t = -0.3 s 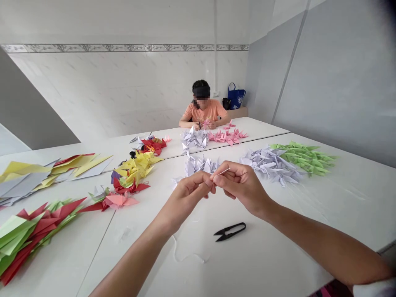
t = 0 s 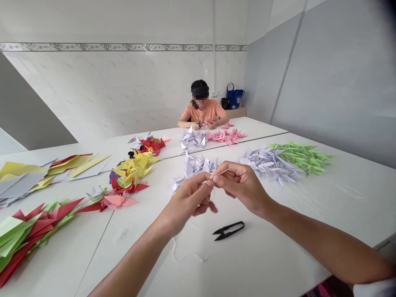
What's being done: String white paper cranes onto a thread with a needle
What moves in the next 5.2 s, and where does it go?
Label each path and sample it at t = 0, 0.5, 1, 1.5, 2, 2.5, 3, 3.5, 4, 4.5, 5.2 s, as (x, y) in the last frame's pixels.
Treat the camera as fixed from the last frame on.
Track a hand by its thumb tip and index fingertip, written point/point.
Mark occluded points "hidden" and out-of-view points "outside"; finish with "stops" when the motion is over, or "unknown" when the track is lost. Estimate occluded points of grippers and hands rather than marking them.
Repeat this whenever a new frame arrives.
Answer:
black thread snips: (228, 231) (228, 231) (228, 231) (225, 232) (227, 187) (207, 176) (209, 178) (209, 178) (222, 178) (232, 241) (233, 232)
white thread: (174, 243) (174, 244) (173, 243) (174, 241) (173, 239) (174, 235) (176, 235) (176, 235) (175, 235) (171, 240) (172, 236)
left hand: (215, 179)/(217, 193) (215, 176)/(222, 187) (206, 178)/(206, 189) (209, 177)/(209, 189) (200, 172)/(203, 184) (193, 171)/(198, 181) (195, 178)/(199, 186) (195, 181)/(198, 188) (186, 172)/(189, 181) (157, 155)/(163, 165) (190, 174)/(193, 187)
right hand: (211, 179)/(215, 184) (212, 176)/(216, 182) (229, 183)/(226, 195) (227, 239)/(226, 231) (224, 186)/(226, 186) (207, 181)/(210, 178) (208, 187)/(212, 180) (209, 185)/(212, 182) (222, 180)/(218, 180) (238, 250)/(238, 242) (217, 163)/(218, 178)

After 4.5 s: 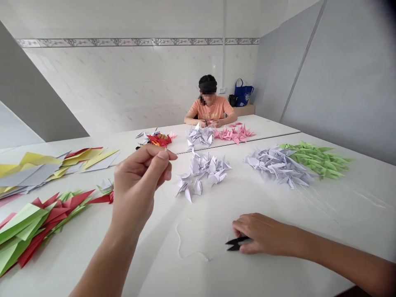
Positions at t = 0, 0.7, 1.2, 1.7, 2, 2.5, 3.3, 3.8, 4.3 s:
white thread: (180, 241) (181, 238) (185, 231) stops
left hand: (166, 152)/(172, 162) (199, 173)/(202, 186) (205, 175)/(205, 189) (209, 177)/(208, 191) (203, 177)/(204, 190) (199, 175)/(203, 187) (203, 175)/(208, 190) (205, 177)/(209, 192) (203, 177)/(207, 192)
right hand: (244, 252)/(245, 243) (230, 163)/(230, 179) (224, 164)/(221, 173) (215, 176)/(218, 182) (223, 165)/(223, 171) (211, 179)/(217, 182) (212, 186)/(217, 187) (209, 188)/(217, 188) (208, 192)/(217, 189)

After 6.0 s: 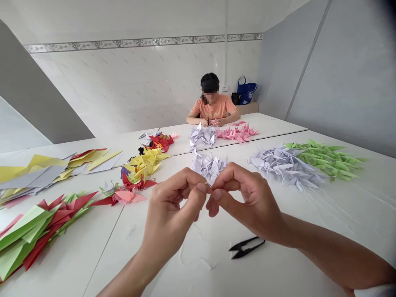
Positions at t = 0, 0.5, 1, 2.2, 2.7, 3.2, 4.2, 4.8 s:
white thread: (181, 252) (181, 254) (179, 257) (179, 259) (178, 258) (180, 258) (195, 252) (194, 189)
right hand: (210, 196)/(218, 199) (211, 193)/(219, 198) (208, 193)/(216, 197) (210, 196)/(218, 198) (208, 194)/(216, 199) (209, 196)/(219, 200) (209, 193)/(216, 198) (210, 187)/(211, 186)

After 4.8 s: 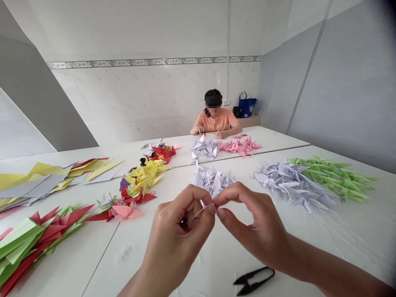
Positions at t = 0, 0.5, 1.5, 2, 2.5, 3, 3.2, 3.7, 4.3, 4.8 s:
white thread: (199, 212) (202, 211) (203, 205) (202, 203) (202, 198) (177, 277) (177, 278) (178, 280) (169, 296) outside
left hand: (209, 204)/(208, 218) (205, 205)/(210, 212) (206, 203)/(209, 211) (201, 205)/(207, 210) (205, 197)/(206, 207) (209, 200)/(214, 207) (202, 198)/(207, 201) (202, 201)/(207, 210) (207, 211)/(211, 210) (223, 212)/(214, 215)
right hand: (217, 211)/(218, 210) (222, 205)/(218, 209) (220, 200)/(218, 207) (228, 184)/(231, 194) (228, 177)/(232, 187) (226, 178)/(232, 188) (227, 178)/(232, 187) (227, 177)/(230, 187) (213, 202)/(216, 211) (218, 206)/(220, 214)

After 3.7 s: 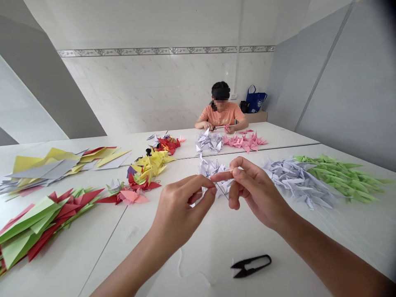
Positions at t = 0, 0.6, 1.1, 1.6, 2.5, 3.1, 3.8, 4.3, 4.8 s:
white thread: (181, 255) (173, 269) (165, 275) (177, 261) (180, 259) (184, 259) (188, 254) (188, 253) (183, 258)
sewing needle: hidden hidden hidden (221, 202) (227, 218) (224, 204) (220, 190) (219, 200) hidden
left hand: (205, 189)/(210, 197) (210, 199)/(214, 198) (225, 198)/(216, 202) (221, 197)/(210, 201) (220, 200)/(209, 205) (206, 192)/(208, 204) (210, 185)/(212, 195) (208, 182)/(209, 191) (210, 187)/(213, 197)
right hand: (231, 167)/(234, 177) (216, 190)/(218, 199) (221, 194)/(222, 201) (223, 196)/(226, 200) (224, 187)/(228, 192) (217, 193)/(216, 187) (226, 188)/(227, 194) (230, 183)/(230, 189) (234, 173)/(235, 184)

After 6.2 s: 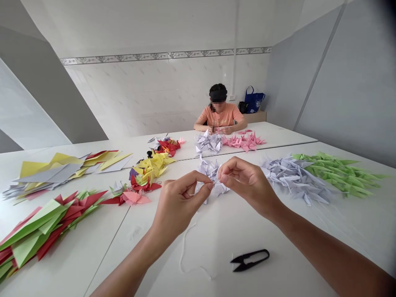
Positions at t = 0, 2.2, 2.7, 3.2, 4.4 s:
white thread: (184, 246) (286, 188) (300, 182) (313, 176) (266, 213)
pile of white paper cranes: (211, 174) (211, 174) (217, 177) (216, 176) (215, 186)
left hand: (208, 184)/(210, 191) (198, 174)/(198, 167) (205, 174)/(203, 170) (214, 159)/(211, 154) (193, 187)/(191, 183)
right hand: (219, 176)/(225, 181) (382, 98)/(382, 106) unknown

